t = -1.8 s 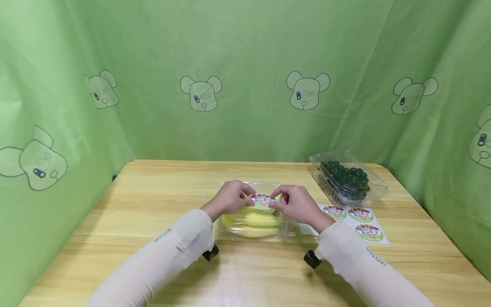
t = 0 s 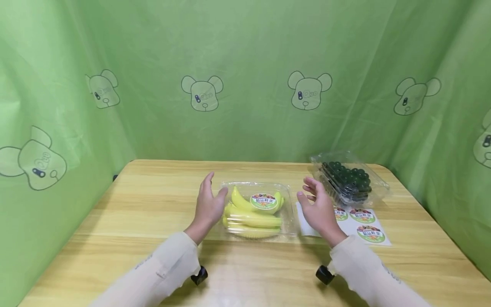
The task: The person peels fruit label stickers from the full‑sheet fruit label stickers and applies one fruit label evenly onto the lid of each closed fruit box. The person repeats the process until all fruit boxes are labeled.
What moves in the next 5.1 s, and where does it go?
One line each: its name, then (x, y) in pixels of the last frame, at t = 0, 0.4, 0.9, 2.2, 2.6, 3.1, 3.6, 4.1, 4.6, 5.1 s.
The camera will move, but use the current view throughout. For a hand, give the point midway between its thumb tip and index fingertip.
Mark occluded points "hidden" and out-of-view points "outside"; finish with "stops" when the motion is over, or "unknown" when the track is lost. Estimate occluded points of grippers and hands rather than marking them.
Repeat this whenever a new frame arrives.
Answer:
round fruit label sticker: (263, 201) (263, 201) (263, 201) (264, 201) (264, 199) (260, 192) (253, 183) (247, 177) (241, 170) (237, 169)
clear plastic box of bananas: (256, 212) (256, 212) (256, 212) (255, 212) (254, 209) (251, 203) (246, 195) (240, 189) (233, 182) (230, 180)
left hand: (232, 178) (225, 188) (228, 197) (232, 202) (232, 201) (230, 197) (225, 190) (221, 183) (215, 176) (214, 173)
right hand: (313, 184) (315, 193) (311, 200) (302, 206) (302, 204) (298, 197) (293, 188) (285, 182) (276, 176) (272, 173)

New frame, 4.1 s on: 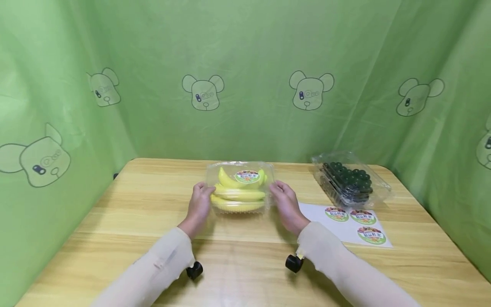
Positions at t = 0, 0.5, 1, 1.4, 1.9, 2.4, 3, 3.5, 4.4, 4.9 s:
round fruit label sticker: (247, 177) (241, 170) (238, 168) (235, 165) (232, 165) (231, 164) (230, 161) stops
clear plastic box of bananas: (240, 188) (234, 182) (231, 180) (229, 176) (226, 176) (225, 175) (224, 172) stops
left hand: (221, 183) (216, 176) (214, 172) (213, 169) (209, 169) (209, 171) (209, 166) (209, 165) (211, 159) (229, 150)
right hand: (285, 182) (277, 176) (272, 173) (271, 170) (267, 170) (265, 170) (264, 167) (263, 166) (266, 162) (287, 159)

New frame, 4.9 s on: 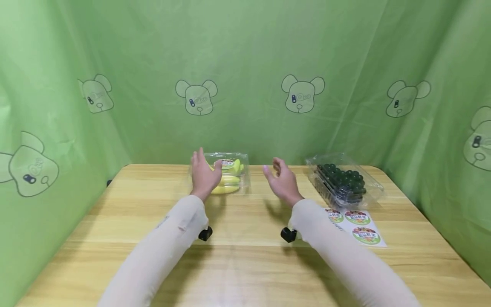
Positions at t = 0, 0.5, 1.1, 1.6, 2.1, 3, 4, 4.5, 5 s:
clear plastic box of dark green grapes: (341, 182) (341, 182) (341, 182) (341, 182) (340, 183) (332, 181) stops
left hand: (223, 154) (248, 153) (272, 159) (280, 163) (284, 165) (297, 170) (310, 172) stops
right hand: (281, 161) (336, 159) (388, 179) (380, 186) (378, 188) (378, 184) stops

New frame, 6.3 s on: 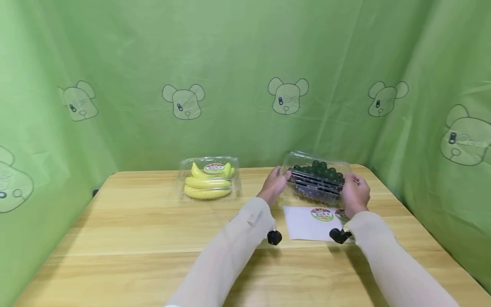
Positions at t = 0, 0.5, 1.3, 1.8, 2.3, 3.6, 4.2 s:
clear plastic box of dark green grapes: (316, 178) (310, 177) (298, 174) (290, 176) (286, 178) (274, 188) (266, 192)
left hand: (295, 167) (289, 165) (275, 167) (267, 171) (262, 174) (250, 178) (243, 182)
right hand: (361, 172) (356, 169) (345, 165) (339, 166) (334, 167) (322, 174) (318, 181)

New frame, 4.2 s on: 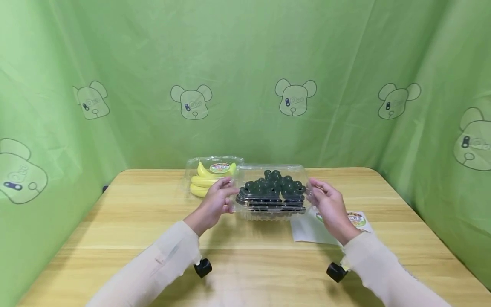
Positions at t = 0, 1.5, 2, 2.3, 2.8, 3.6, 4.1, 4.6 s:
clear plastic box of dark green grapes: (271, 193) (259, 214) (257, 219) (256, 221) stops
left hand: (248, 182) (235, 206) (233, 210) (232, 212) (231, 214) (230, 215) (233, 211) (235, 214)
right hand: (323, 183) (312, 203) (309, 209) (307, 210) (306, 211) (305, 211) (303, 213) (311, 215)

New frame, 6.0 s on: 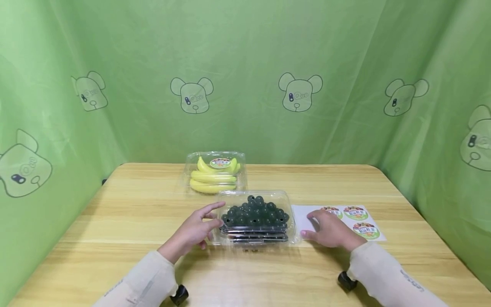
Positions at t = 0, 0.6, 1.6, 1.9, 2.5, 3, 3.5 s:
left hand: (237, 212) (237, 211) (237, 212) (237, 210) (235, 206) (250, 204) (270, 206)
right hand: (315, 225) (318, 226) (321, 222) stops

